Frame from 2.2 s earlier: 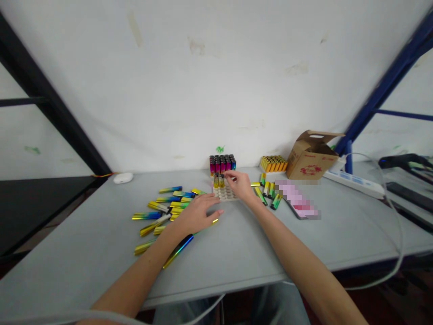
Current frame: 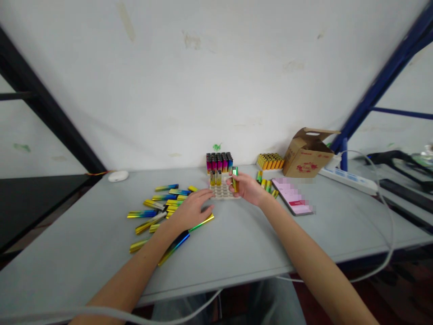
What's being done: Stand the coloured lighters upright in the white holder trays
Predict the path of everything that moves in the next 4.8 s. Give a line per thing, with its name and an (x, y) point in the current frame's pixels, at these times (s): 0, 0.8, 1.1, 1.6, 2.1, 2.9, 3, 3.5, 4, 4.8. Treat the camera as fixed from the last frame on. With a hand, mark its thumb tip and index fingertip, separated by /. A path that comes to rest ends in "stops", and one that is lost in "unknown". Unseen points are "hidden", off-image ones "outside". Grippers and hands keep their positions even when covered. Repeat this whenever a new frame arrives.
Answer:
green and yellow lighter: (235, 180) (245, 177) (244, 181) stops
gold and silver lighter: (269, 186) hidden hidden hidden (261, 187) (255, 177) (255, 176) (243, 182) (246, 183) (244, 186)
left hand: (212, 207)/(216, 197) (187, 188)/(193, 185) (196, 193)/(199, 190) stops
right hand: (232, 175)/(229, 176) (243, 179)/(241, 174) (245, 181)/(242, 177) (269, 179)/(262, 176) (260, 190)/(255, 188) unknown

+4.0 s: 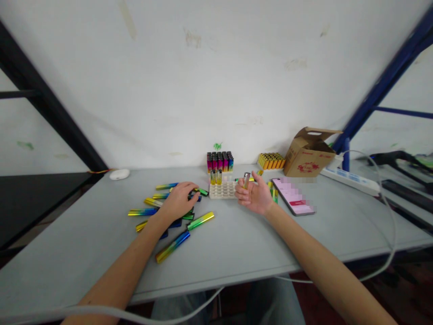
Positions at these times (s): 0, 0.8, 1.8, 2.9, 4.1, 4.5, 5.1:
gold and silver lighter: (246, 182) (244, 185) (240, 186) (225, 178) stops
left hand: (199, 193)/(200, 191) (199, 192)/(200, 191) (199, 192)/(200, 191) (202, 193)/(203, 191) (214, 209)/(217, 196) stops
right hand: (249, 172)/(244, 186) (243, 179)/(245, 191) (239, 184)/(233, 183) (228, 177)/(226, 178) (264, 178)/(260, 176) (250, 182)/(251, 181) (264, 188)/(250, 183)

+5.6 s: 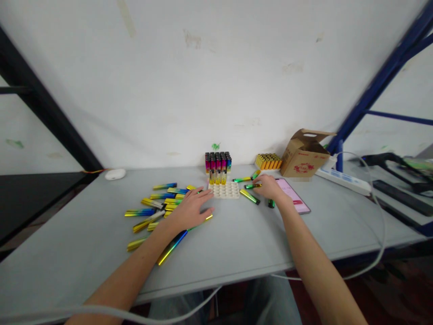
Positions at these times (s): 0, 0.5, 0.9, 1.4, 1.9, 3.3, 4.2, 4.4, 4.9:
green and yellow lighter: (204, 220) (204, 220) (204, 220) (204, 220) (204, 220) (219, 211) stops
gold and silver lighter: hidden hidden hidden hidden hidden hidden (192, 183) (229, 170) (239, 174)
left hand: (212, 209)/(215, 195) (212, 209)/(214, 196) (212, 209)/(214, 196) (203, 196)/(205, 189) (180, 186)/(187, 181) (164, 171)/(171, 181) unknown
right hand: (256, 189)/(253, 185) (256, 179)/(254, 177) (257, 175)/(255, 174) (249, 180)/(246, 183) (218, 207)/(214, 204) (175, 220)/(168, 220) (193, 183)/(190, 186) (223, 172)/(223, 172) (239, 171)/(233, 169)

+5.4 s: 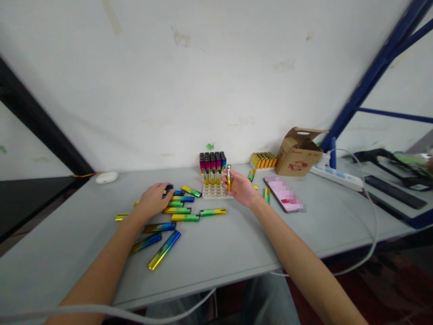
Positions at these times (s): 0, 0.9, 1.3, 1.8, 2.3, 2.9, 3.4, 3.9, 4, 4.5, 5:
gold and silver lighter: (229, 178) (235, 178) (231, 180) (228, 180) (227, 184) (239, 172) (227, 177) stops
right hand: (229, 172)/(225, 172) (234, 169)/(236, 182) (231, 171)/(231, 184) (228, 174)/(229, 184) (229, 172)/(225, 182) (235, 167)/(232, 167) (228, 176)/(227, 173) (226, 177)/(223, 176) (226, 179)/(224, 177) (231, 178)/(226, 175) (226, 181)/(220, 179)

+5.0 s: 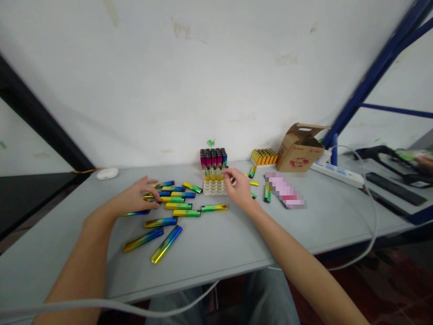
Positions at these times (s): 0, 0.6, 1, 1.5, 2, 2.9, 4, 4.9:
gold and silver lighter: (150, 205) (150, 203) (146, 206) (186, 186) (207, 189) (226, 178) stops
left hand: (161, 207)/(157, 202) (161, 208)/(158, 205) (165, 198)/(162, 198) (185, 178)/(181, 178) (200, 184)/(199, 184) (195, 183)/(195, 187) stops
right hand: (227, 177)/(221, 175) (229, 175)/(223, 174) (228, 176)/(221, 175) (204, 196)/(201, 188) (202, 194)/(201, 196) (222, 168)/(220, 177) (229, 169)/(230, 184) (227, 172)/(228, 183)

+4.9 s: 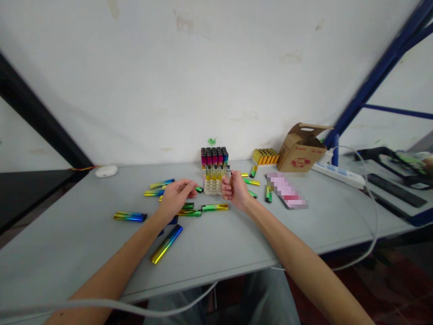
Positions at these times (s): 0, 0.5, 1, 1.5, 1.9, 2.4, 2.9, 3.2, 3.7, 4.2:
gold and silver lighter: (229, 178) (229, 179) (224, 182) (234, 168) (236, 170) (234, 172) stops
left hand: (198, 182)/(198, 188) (199, 182)/(198, 188) (199, 183)/(198, 188) (198, 184)/(198, 189) (199, 184)/(198, 190) (194, 183)/(194, 187) (194, 183)/(194, 187) (182, 178)/(184, 182) (183, 181)/(182, 183) (186, 183)/(185, 186)
right hand: (228, 171)/(229, 182) (227, 172)/(227, 183) (227, 169)/(220, 178) (231, 165)/(227, 162) (233, 169)/(234, 166) (232, 172)/(232, 169) (227, 183)/(231, 169) (228, 197)/(234, 176) (228, 196)/(233, 173) (213, 192)/(209, 191)

